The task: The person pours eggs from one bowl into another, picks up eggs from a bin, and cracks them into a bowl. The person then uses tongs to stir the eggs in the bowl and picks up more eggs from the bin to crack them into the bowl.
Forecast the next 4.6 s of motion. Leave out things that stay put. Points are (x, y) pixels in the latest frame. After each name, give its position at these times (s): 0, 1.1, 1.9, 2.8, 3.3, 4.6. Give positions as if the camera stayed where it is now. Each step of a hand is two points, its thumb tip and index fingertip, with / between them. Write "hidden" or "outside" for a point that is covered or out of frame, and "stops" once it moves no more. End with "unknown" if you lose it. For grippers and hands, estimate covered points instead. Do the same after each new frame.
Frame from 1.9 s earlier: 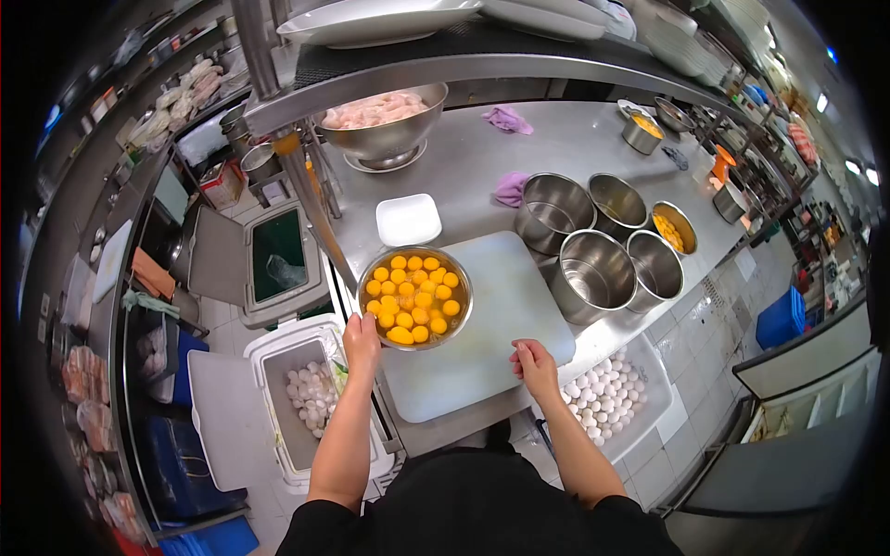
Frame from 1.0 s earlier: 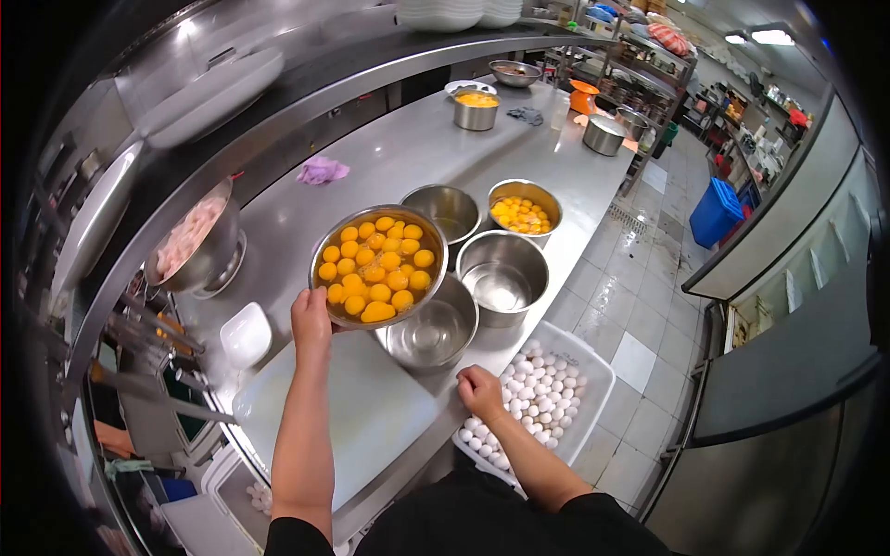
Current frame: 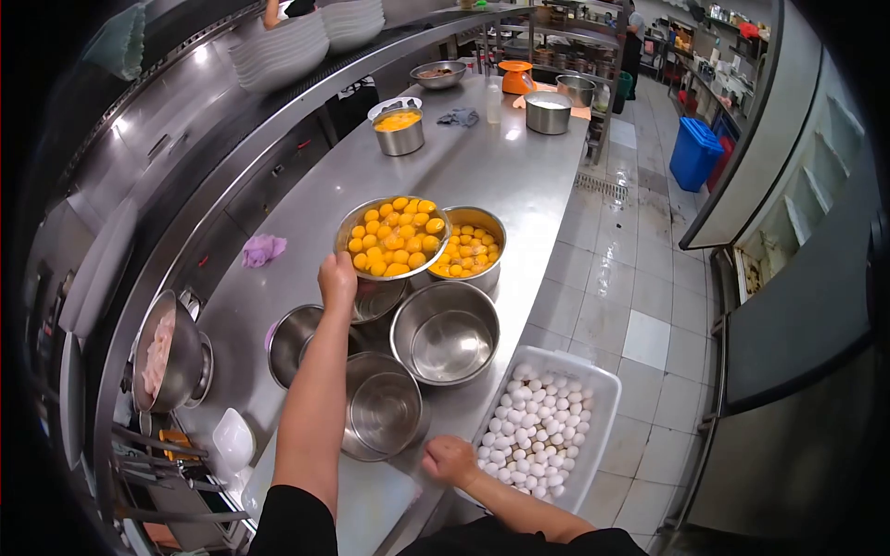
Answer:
shallow steel mixing bowl: (394, 238) (391, 232) (391, 230) (383, 232) (340, 248) (274, 380)
left hand: (340, 249)/(344, 259) (345, 236)/(345, 246) (344, 233)/(342, 242) (339, 252)/(348, 253) (294, 259)/(298, 266) (247, 430)/(255, 426)

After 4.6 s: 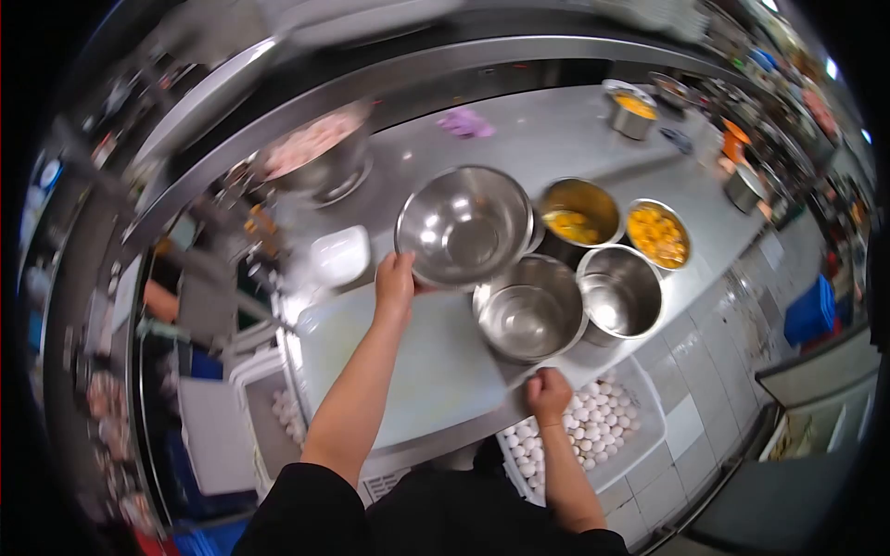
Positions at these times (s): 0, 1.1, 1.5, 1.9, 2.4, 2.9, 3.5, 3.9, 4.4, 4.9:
shallow steel mixing bowl: (463, 227) (316, 344) stops
white egg: hidden hidden hidden (537, 469) (237, 365) (231, 327) (264, 331) (219, 368) hidden hidden
white egg: hidden hidden hidden (569, 469) (295, 345) (252, 309) (292, 334) (237, 372) hidden hidden
left hand: (412, 250)/(418, 252) (561, 450)/(563, 435) (585, 420)/(590, 409) (537, 458)/(543, 456) (223, 356)/(242, 365) (217, 312)/(236, 321) (267, 329)/(262, 319) (217, 362)/(219, 356) (265, 408)/(266, 399) (577, 426)/(578, 413)
right hand: (538, 374)/(538, 373) (586, 458)/(594, 450) (587, 431)/(594, 422) (570, 468)/(568, 457) (293, 345)/(294, 329) (245, 304)/(248, 292) (284, 341)/(282, 315) (236, 383)/(233, 355) (311, 442)/(296, 421) (600, 429)/(608, 419)

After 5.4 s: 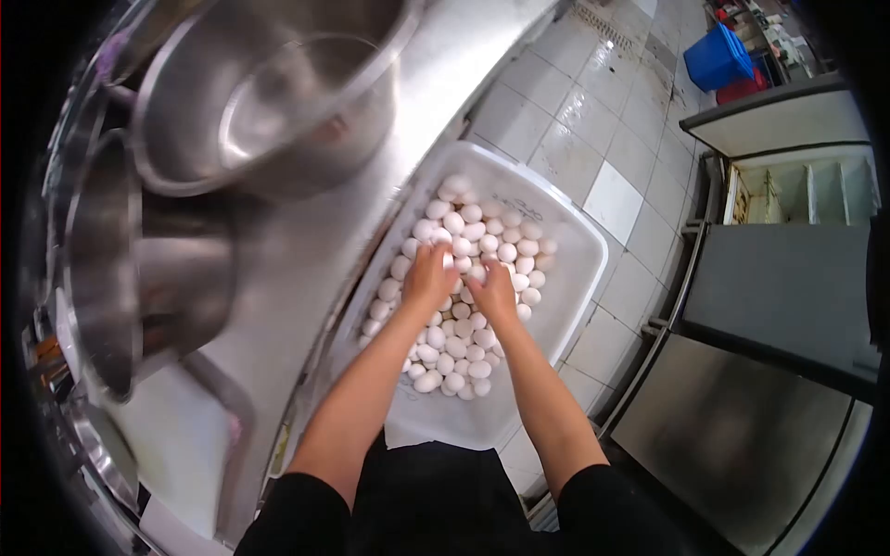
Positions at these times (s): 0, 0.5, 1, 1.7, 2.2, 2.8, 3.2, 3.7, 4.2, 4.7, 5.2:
white egg: (444, 259) outside hidden hidden hidden hidden hidden hidden hidden hidden hidden
white egg: (477, 274) outside hidden hidden hidden hidden (136, 539) hidden hidden hidden hidden
white egg: hidden hidden hidden hidden hidden hidden hidden hidden hidden (463, 300) (144, 549)
white egg: hidden hidden hidden hidden hidden hidden hidden hidden hidden (489, 319) (171, 553)
left hand: (448, 269)/(448, 248) outside/(167, 555) unknown
right hand: (474, 285)/(482, 266) outside unknown

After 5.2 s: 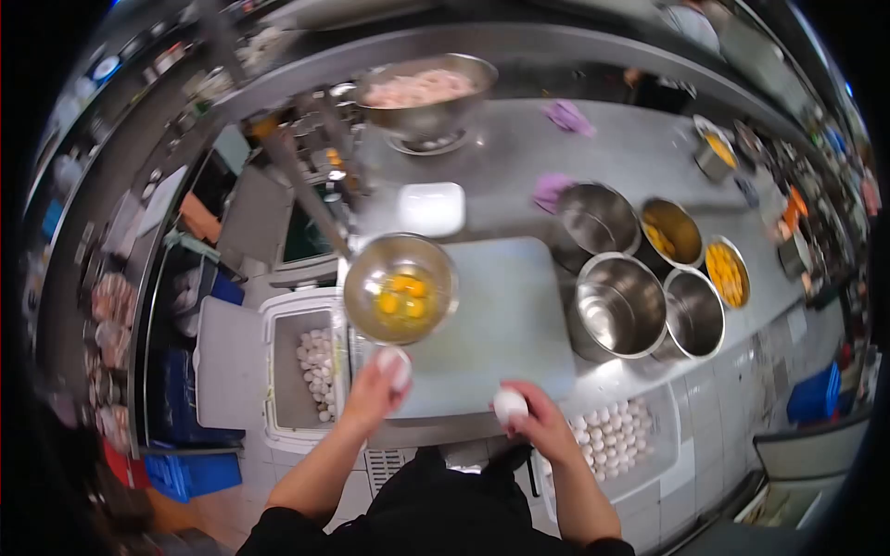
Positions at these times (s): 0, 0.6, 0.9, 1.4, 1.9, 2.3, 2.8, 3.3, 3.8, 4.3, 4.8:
white egg: (394, 368) (305, 248) (350, 278) (315, 294) hidden hidden hidden hidden hidden hidden hidden
white egg: (509, 406) (345, 228) (378, 264) (403, 275) (384, 290) (352, 280) hidden hidden hidden hidden hidden
white egg: hidden hidden hidden hidden hidden hidden hidden hidden hidden (598, 454) (306, 286)
white egg: hidden hidden hidden hidden hidden hidden hidden hidden hidden (600, 468) (422, 289)
left hand: (399, 358)/(406, 357) (296, 228)/(310, 245) (347, 255)/(358, 273) (324, 293)/(315, 280) (383, 301)/(383, 273) (361, 295)/(355, 262) (319, 393)/(326, 363) (632, 434)/(632, 424) (654, 426)/(653, 413) (598, 461)/(607, 444) (291, 272)/(316, 283)
right hand: (509, 411)/(506, 380) (335, 226)/(345, 209) (367, 268)/(361, 246) (392, 262)/(398, 267) (380, 266)/(395, 275) (349, 272)/(360, 259) (458, 433)/(460, 412) (647, 443)/(657, 438) (645, 443)/(649, 440) (600, 470)/(605, 454) (426, 289)/(423, 272)

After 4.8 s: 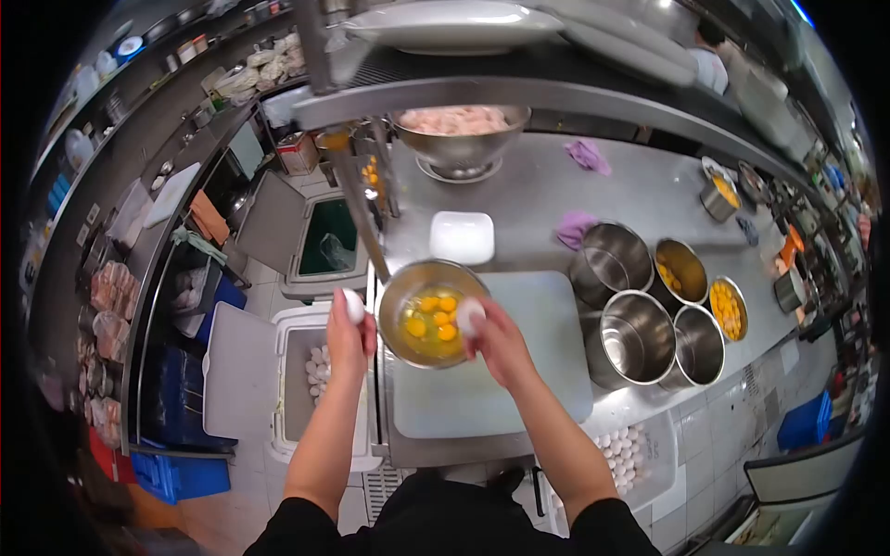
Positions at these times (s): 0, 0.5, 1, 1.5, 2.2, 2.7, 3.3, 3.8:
white egg: (352, 306) (351, 262) (406, 295) hidden hidden hidden hidden hidden
white egg: (470, 317) (396, 254) (439, 294) (427, 319) (375, 307) hidden hidden hidden
left hand: (338, 291)/(362, 304) (343, 241)/(359, 259) (416, 290)/(414, 294) (417, 330)/(411, 301) (381, 322)/(372, 290) (533, 494)/(550, 476) (652, 434)/(654, 421) (638, 447)/(637, 453)
right hand: (476, 317)/(470, 301) (387, 253)/(389, 239) (428, 300)/(428, 273) (432, 293)/(422, 316) (371, 315)/(385, 286) (585, 468)/(588, 460) (644, 452)/(650, 455) (640, 472)/(643, 464)

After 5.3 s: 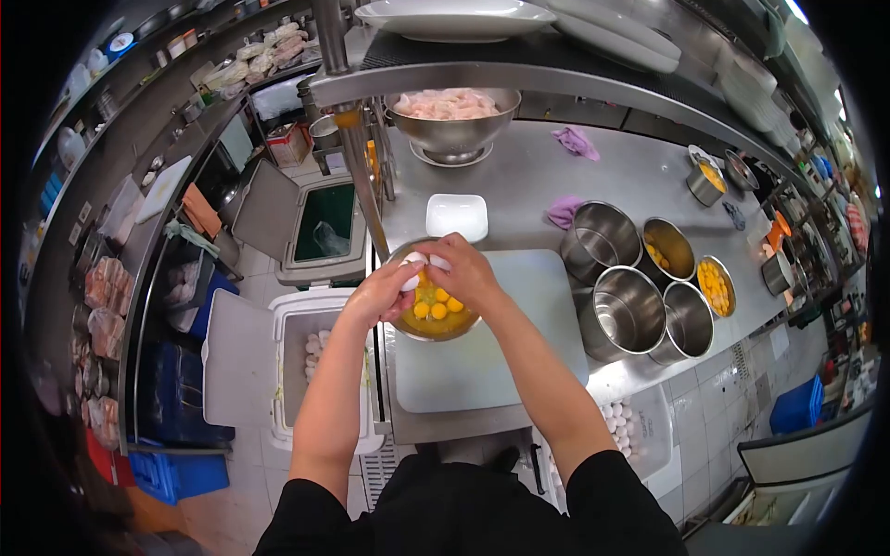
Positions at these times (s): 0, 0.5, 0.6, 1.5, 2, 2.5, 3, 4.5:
white egg: (439, 261) (443, 285) (438, 287) (389, 278) hidden hidden hidden hidden
left hand: (417, 259)/(419, 274) (362, 291)/(340, 271) (410, 295)/(400, 269) (398, 294)/(390, 262) (344, 323)/(330, 295) (606, 447)/(608, 436) (634, 415)/(641, 409) (353, 208)/(364, 223)
right hand: (427, 266)/(420, 246) (441, 261)/(436, 280) (438, 263)/(431, 284) (384, 272)/(397, 264) (497, 346)/(498, 332) (629, 442)/(639, 438) (628, 425)/(637, 416) (396, 203)/(397, 199)

